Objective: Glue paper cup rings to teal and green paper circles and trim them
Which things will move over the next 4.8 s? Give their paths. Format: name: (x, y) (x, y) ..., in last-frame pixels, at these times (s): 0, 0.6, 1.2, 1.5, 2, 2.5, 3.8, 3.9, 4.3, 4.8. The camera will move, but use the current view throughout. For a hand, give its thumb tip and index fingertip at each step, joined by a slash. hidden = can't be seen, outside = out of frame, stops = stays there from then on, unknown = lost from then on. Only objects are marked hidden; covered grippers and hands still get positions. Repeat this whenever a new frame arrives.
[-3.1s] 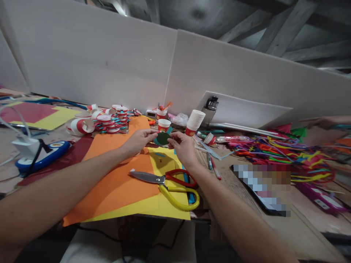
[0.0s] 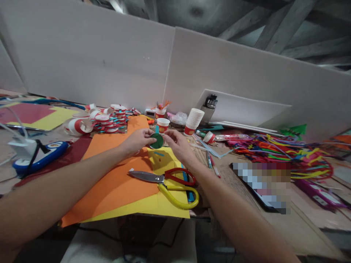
green paper circle with teal tab: (157, 140) (150, 133) (147, 131) (147, 131) (145, 131) (146, 131) (147, 131) (146, 128) (145, 129) (149, 132)
blue hot glue gun: hidden (177, 142) (179, 133) (181, 128) (169, 132) (165, 134) (164, 135) (163, 135) (182, 132) (182, 145)
left hand: (159, 141)/(157, 137) (152, 132)/(149, 130) (147, 130)/(144, 129) (147, 130)/(145, 128) (146, 130)/(145, 129) (146, 130)/(145, 129) (148, 130)/(145, 128) (147, 128)/(144, 126) (146, 128)/(143, 127) (149, 131)/(147, 129)
right hand: (165, 136)/(163, 135) (177, 148)/(180, 150) unknown

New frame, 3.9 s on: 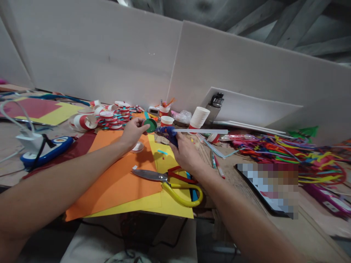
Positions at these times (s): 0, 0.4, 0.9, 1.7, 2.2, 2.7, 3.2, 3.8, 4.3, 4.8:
green paper circle with teal tab: (150, 126) (149, 126) (153, 129) (156, 131) (158, 132) stops
small teal paper strip: (162, 152) (162, 152) (162, 151) (161, 138) (161, 138) (161, 138) (162, 139) (162, 140) (162, 141) (162, 143)
blue hot glue gun: (169, 133) (187, 131) (188, 144) stops
left hand: (151, 125)/(148, 124) (150, 125)/(147, 124) (153, 128)/(151, 127) (156, 130)/(153, 128) (159, 131)/(156, 130) (161, 133)/(158, 130) (161, 136)/(159, 132) (161, 135)/(160, 133) (163, 138)/(161, 132) (161, 139)/(159, 133)
right hand: (170, 143)/(169, 136) (185, 135)/(184, 140) (165, 151)/(167, 152) (162, 140)/(165, 143) (163, 141)/(166, 143) (163, 141)/(166, 143) (163, 141)/(166, 141) stops

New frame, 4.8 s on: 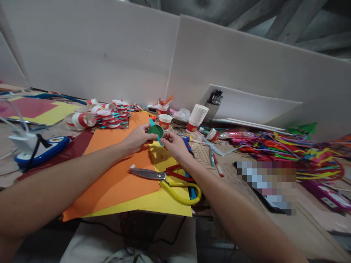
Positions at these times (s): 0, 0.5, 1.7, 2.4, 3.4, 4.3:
green paper circle with teal tab: (156, 132) (155, 132) (156, 133) (153, 132) (156, 136) (139, 118)
small teal paper strip: (160, 142) (159, 142) (158, 142) (157, 141) (157, 145) (143, 128)
left hand: (159, 137)/(157, 132) (159, 137)/(156, 131) (158, 139)/(157, 133) (156, 136)/(153, 133) (159, 136)/(159, 135) (140, 116)/(139, 115)
right hand: (161, 139)/(162, 139) (160, 141)/(161, 146) (159, 144)/(159, 149) (162, 140)/(160, 146) (166, 136)/(165, 137) (175, 132)/(174, 133)

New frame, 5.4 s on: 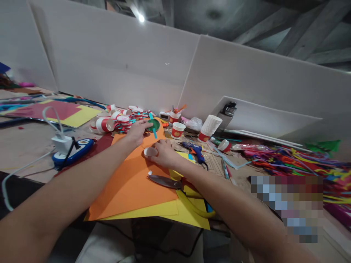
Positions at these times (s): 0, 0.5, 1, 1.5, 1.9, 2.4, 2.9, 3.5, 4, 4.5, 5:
green paper circle with teal tab: (153, 126) (167, 136) (182, 145) (179, 149) (180, 147) (180, 144) (183, 145) (191, 152) (185, 163) stops
small teal paper strip: (155, 134) (165, 145) (169, 150) (174, 156) (173, 154) hidden hidden (186, 160) (187, 170) stops
blue hot glue gun: (195, 150) (195, 150) hidden hidden hidden hidden hidden hidden (196, 150) (204, 140) (196, 139)
teal-covered paper cup ring: hidden hidden hidden hidden hidden (170, 142) (163, 142) (161, 139) (163, 140) (167, 137) (170, 137)
white paper cup base ring: (150, 152) (166, 164) stops
left hand: (154, 123)/(152, 122) (168, 135)/(168, 132) (176, 147)/(179, 142) (177, 141)/(177, 146) (178, 139)/(180, 143) (172, 134)/(176, 138) (164, 135)/(168, 139) (162, 136)/(164, 136) (162, 133)/(166, 136) (164, 131)/(168, 132) (166, 131)/(171, 132)
right hand: (148, 157)/(152, 150) (172, 156)/(173, 149) (180, 149)/(180, 141) (181, 147)/(182, 142) (181, 146)/(182, 139) (182, 146)/(184, 142) (190, 147)/(187, 149) (191, 148)/(193, 146) (194, 152)/(197, 153) (198, 148)/(199, 144) (190, 146)/(189, 139)

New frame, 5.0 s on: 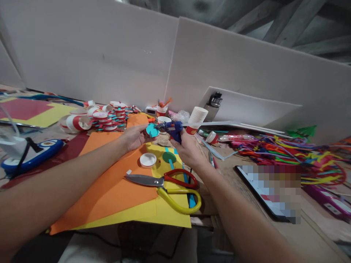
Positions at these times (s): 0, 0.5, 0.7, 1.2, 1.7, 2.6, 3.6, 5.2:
teal-covered paper cup ring: (152, 131) (154, 131) (152, 130) (155, 131) (152, 127) (155, 131) (153, 126) (147, 125)
left hand: (149, 125)/(153, 126) (149, 124)/(155, 126) (149, 123)/(155, 125) (151, 125)/(157, 127) (147, 121)/(152, 122) (152, 125)/(158, 127) (147, 120)/(153, 122) (142, 119)/(147, 119)

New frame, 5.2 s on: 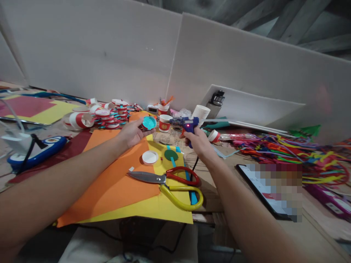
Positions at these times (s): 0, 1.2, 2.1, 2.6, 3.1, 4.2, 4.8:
green paper circle with teal tab: (171, 156) (175, 143) (167, 134) stops
small teal paper strip: (173, 162) (176, 153) (164, 143) (167, 143) (167, 143) (166, 142) (165, 142)
left hand: (144, 117)/(149, 117) (148, 119)/(151, 122) (164, 129)/(165, 131) (165, 130)/(167, 129) (168, 135)/(168, 129) (168, 136)/(170, 129) (167, 135)/(165, 134)

